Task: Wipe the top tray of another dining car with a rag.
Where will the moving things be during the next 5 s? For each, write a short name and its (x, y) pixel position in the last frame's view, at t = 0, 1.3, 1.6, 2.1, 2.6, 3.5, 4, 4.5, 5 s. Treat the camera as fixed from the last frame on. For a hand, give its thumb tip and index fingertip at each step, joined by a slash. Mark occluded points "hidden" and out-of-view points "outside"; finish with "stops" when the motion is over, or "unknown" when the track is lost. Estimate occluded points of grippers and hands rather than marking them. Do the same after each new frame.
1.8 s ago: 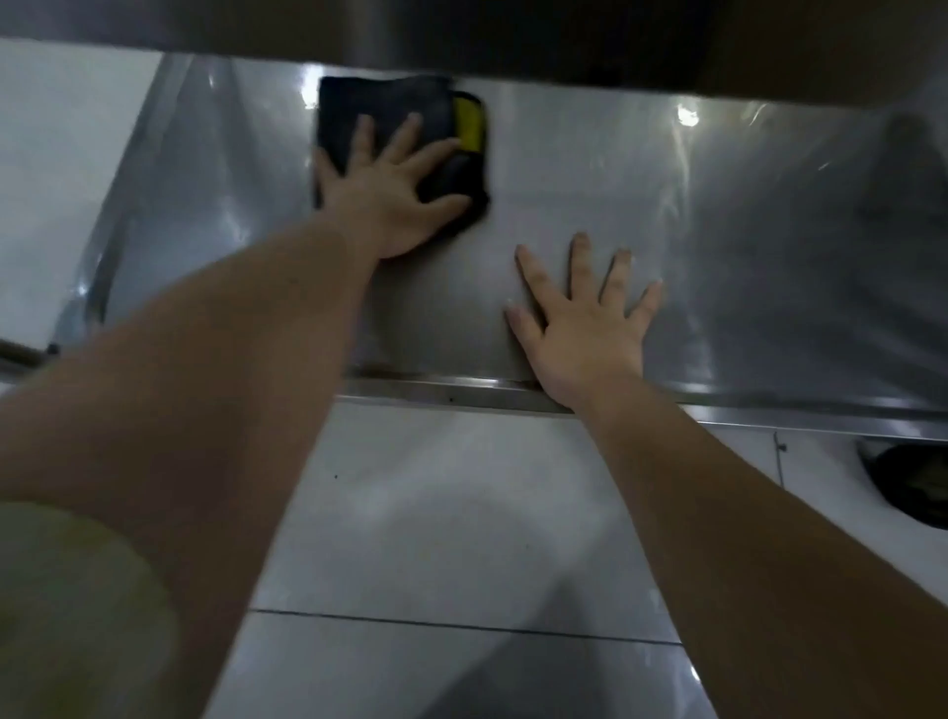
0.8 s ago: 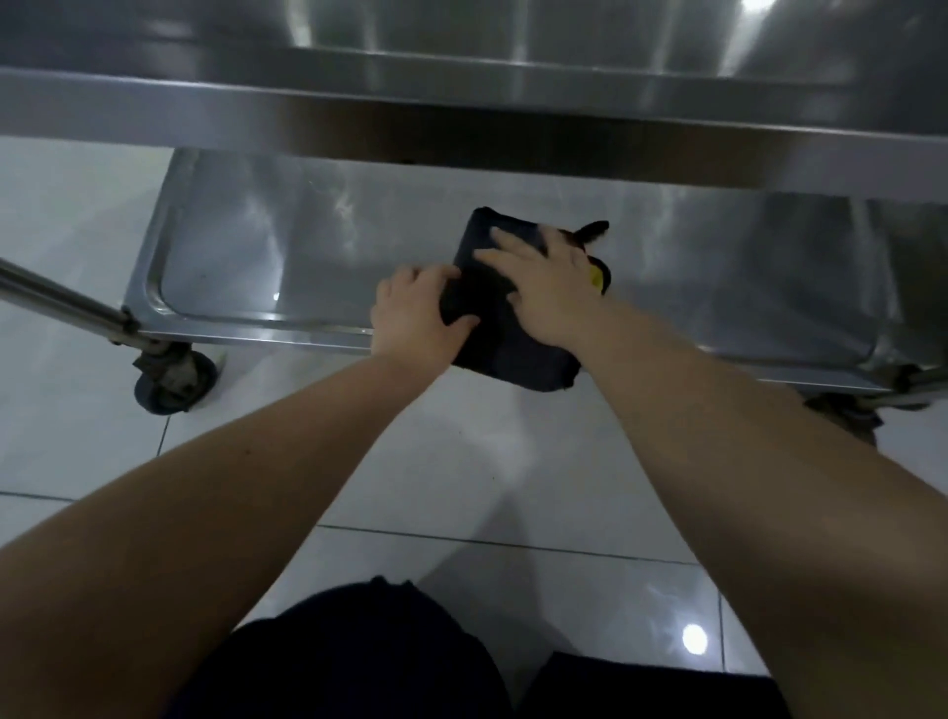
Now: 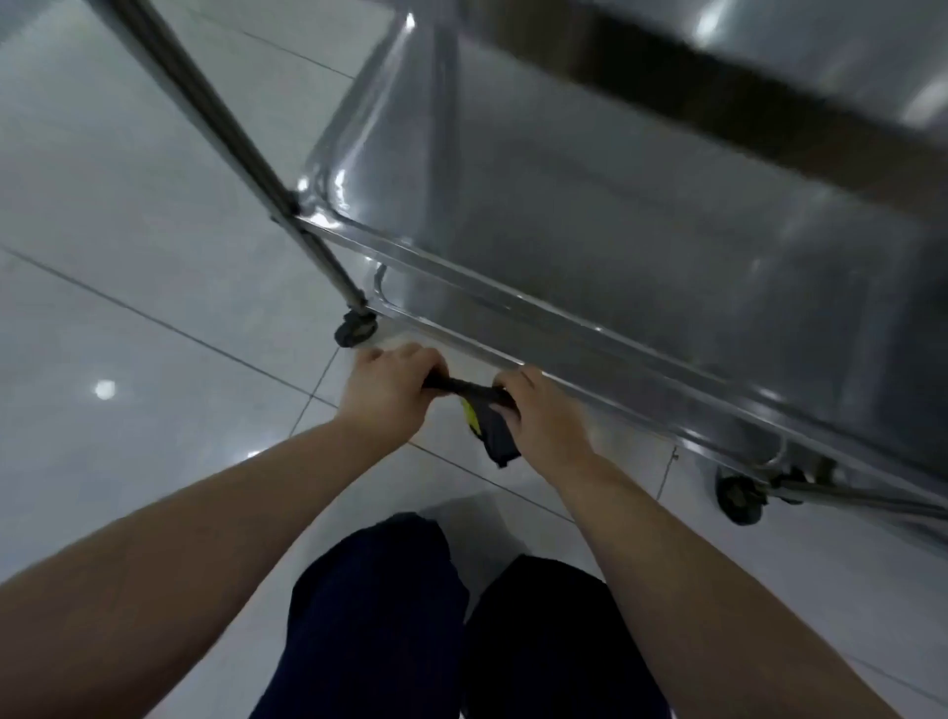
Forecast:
dark gray and yellow rag: (483, 412) hidden hidden hidden hidden outside outside outside outside

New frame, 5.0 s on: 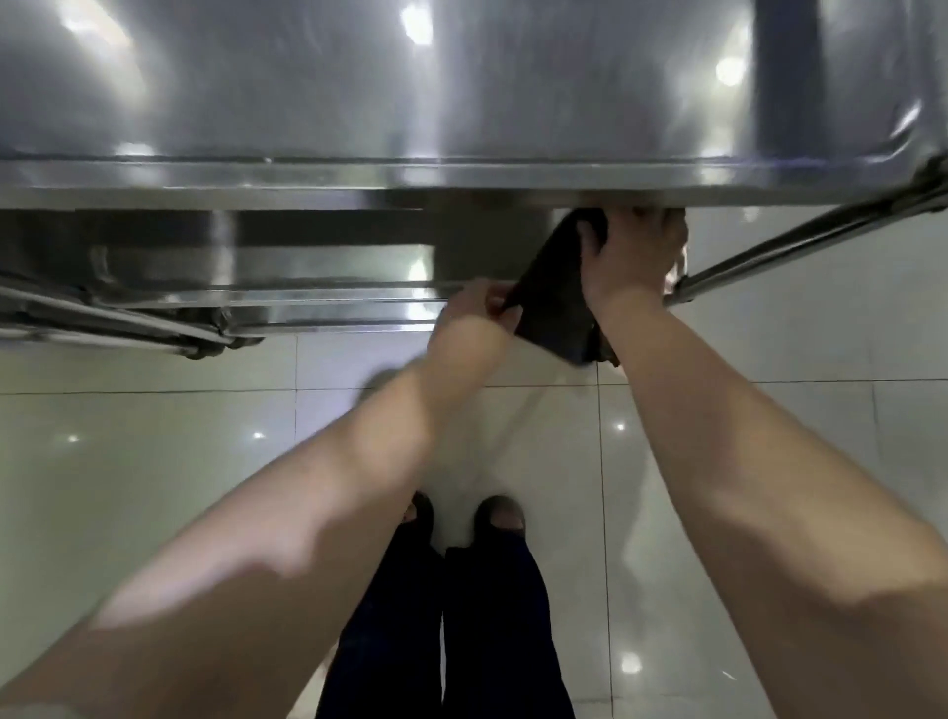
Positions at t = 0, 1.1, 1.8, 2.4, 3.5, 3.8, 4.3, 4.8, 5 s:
dark gray and yellow rag: (563, 293) (525, 206) (518, 224) (513, 245) (502, 232) (349, 234) (460, 187) (543, 197) (461, 220)
left hand: (514, 312)/(505, 294) (452, 170)/(450, 132) (448, 174)/(448, 137) (451, 172)/(456, 137) (300, 185)/(295, 152) (295, 195)/(295, 151) (297, 181)/(299, 146) stops
right hand: (588, 224)/(601, 211) (469, 196)/(477, 153) (463, 215)/(472, 170) (453, 241)/(462, 195) (448, 217)/(463, 176) (291, 241)/(296, 193) (403, 170)/(422, 129) (494, 180)/(521, 143) (407, 201)/(430, 161)

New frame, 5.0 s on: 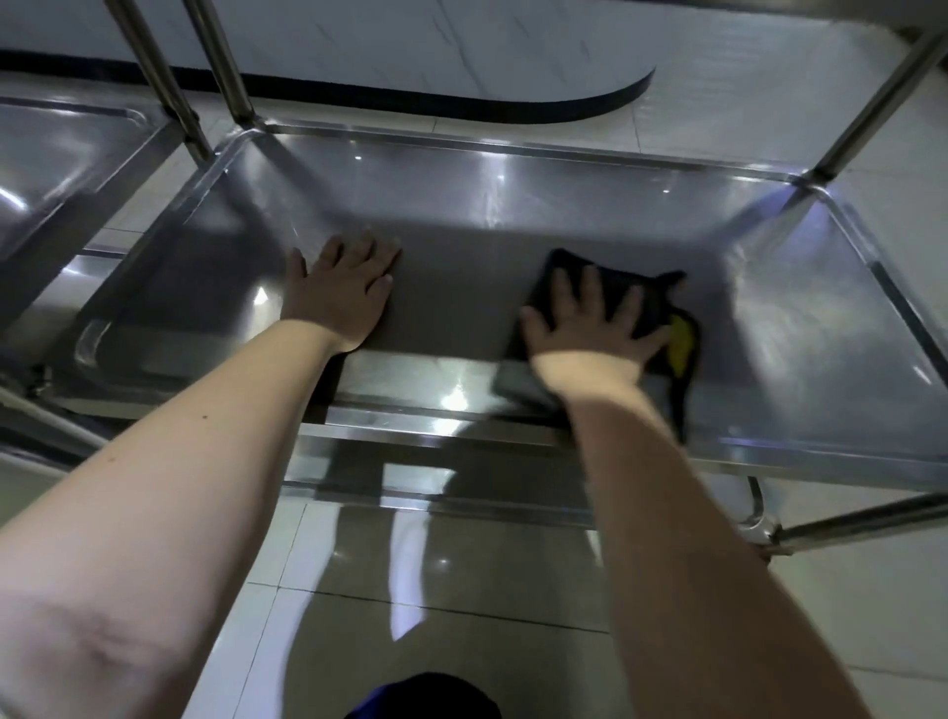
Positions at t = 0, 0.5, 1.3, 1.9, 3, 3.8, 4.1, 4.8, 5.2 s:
dark gray and yellow rag: (600, 341) (469, 347) (437, 301) (180, 333) (467, 352) (573, 359) (746, 392) (717, 622) (697, 479)
left hand: (382, 274)/(392, 240) (481, 309)/(489, 260) (507, 312)/(514, 273) (262, 328)/(243, 286) (541, 372)/(537, 319) (589, 345)/(594, 340) (757, 337)/(685, 318) (646, 587)/(653, 578) (583, 500)/(584, 459)
right hand: (528, 305)/(563, 265) (531, 309)/(534, 278) (509, 345)/(517, 294) (497, 346)/(509, 298) (546, 303)/(550, 270) (569, 318)/(553, 247) (812, 363)/(809, 319) (750, 570)/(742, 557) (648, 505)/(664, 476)

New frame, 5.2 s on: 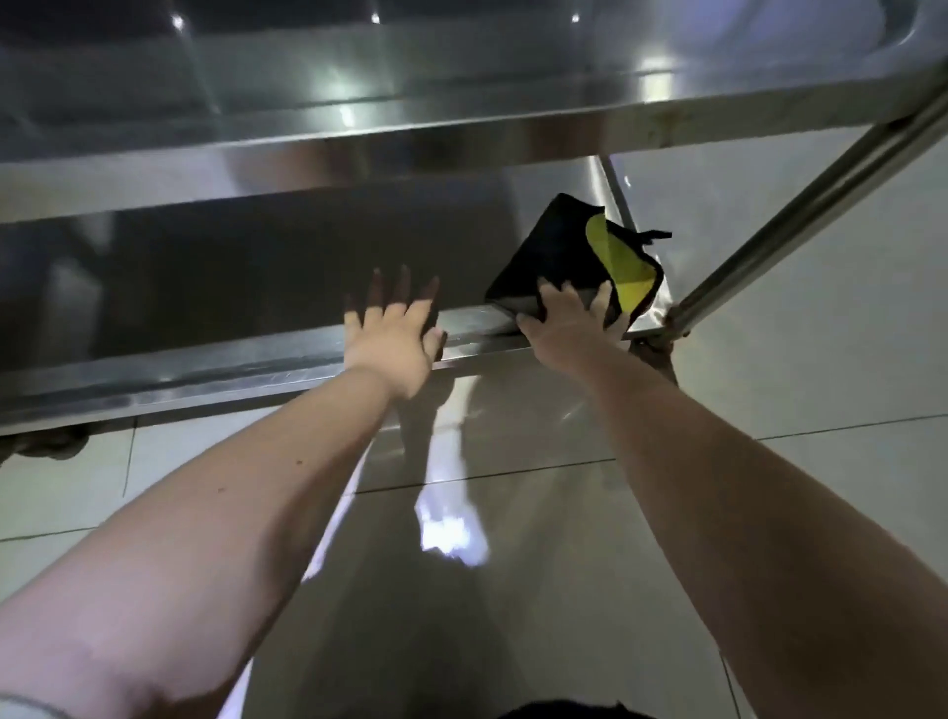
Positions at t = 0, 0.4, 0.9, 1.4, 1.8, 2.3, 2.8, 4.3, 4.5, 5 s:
dark gray and yellow rag: (575, 267) (574, 267) (591, 246) (505, 252) (477, 251) (580, 269) (457, 293) (376, 281) (526, 254) (323, 304)
left hand: (436, 325)/(431, 276) (416, 286)/(412, 246) (406, 281)/(410, 243) (400, 282)/(400, 240) (398, 283)/(393, 240) (401, 286)/(406, 243) (312, 292)/(313, 249) (285, 284)/(279, 248) (290, 285)/(286, 247) (271, 276)/(242, 230)
right hand: (520, 313)/(540, 277) (531, 270)/(555, 231) (555, 254)/(560, 213) (467, 262)/(468, 220) (431, 265)/(434, 225) (526, 273)/(542, 232) (412, 319)/(413, 272) (337, 308)/(336, 262) (482, 268)/(500, 228) (282, 323)/(279, 275)

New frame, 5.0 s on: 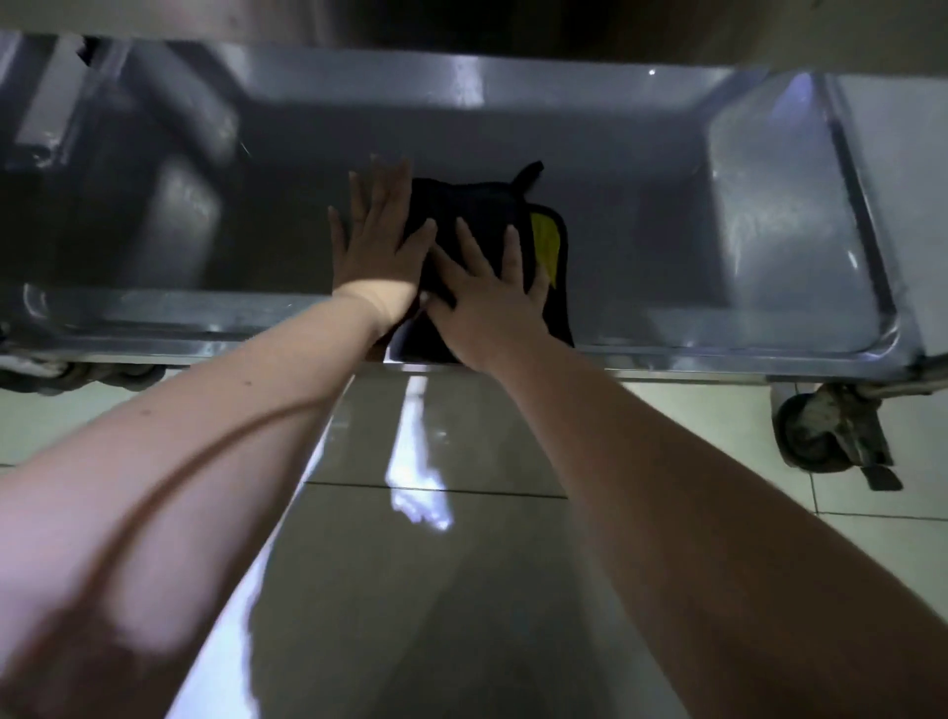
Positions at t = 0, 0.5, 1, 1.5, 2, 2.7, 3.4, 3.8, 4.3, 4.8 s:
dark gray and yellow rag: (477, 270) (365, 224) (454, 235) (384, 214) (429, 188) (375, 202) (234, 273) (335, 280) (269, 292) (601, 318)
left hand: (420, 224)/(395, 161) (422, 228)/(410, 178) (509, 246)/(519, 198) (438, 223)/(438, 175) (480, 196)/(495, 159) (428, 205)/(436, 168) (295, 274)/(279, 220) (392, 300)/(382, 240) (340, 294)/(315, 237) (611, 363)/(628, 334)
right hand: (427, 285)/(431, 225) (513, 284)/(533, 234) (516, 296)/(535, 236) (467, 265)/(478, 213) (472, 257)/(498, 205) (426, 279)/(439, 224) (424, 279)/(431, 223) (467, 265)/(461, 218) (491, 261)/(473, 228) (626, 263)/(577, 243)

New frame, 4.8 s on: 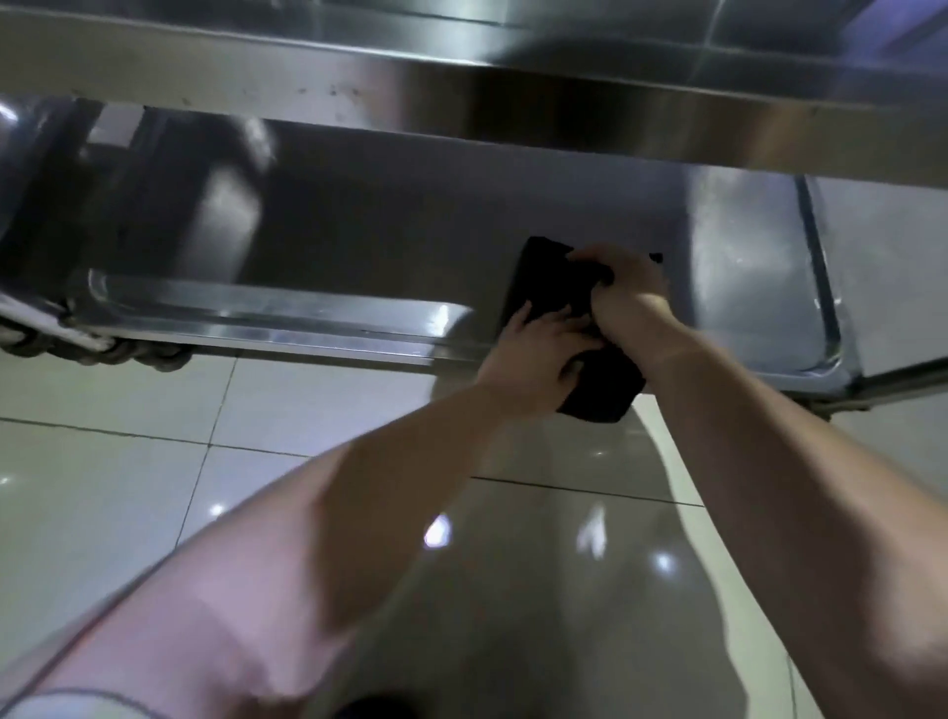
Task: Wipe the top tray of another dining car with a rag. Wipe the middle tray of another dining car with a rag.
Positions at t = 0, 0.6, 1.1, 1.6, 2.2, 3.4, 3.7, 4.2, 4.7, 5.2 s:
dark gray and yellow rag: (581, 323) (587, 376) hidden hidden hidden hidden hidden hidden hidden hidden
left hand: (586, 360)/(603, 338) (538, 357)/(519, 345) unknown
right hand: (605, 277)/(565, 258) (627, 346)/(611, 309) unknown

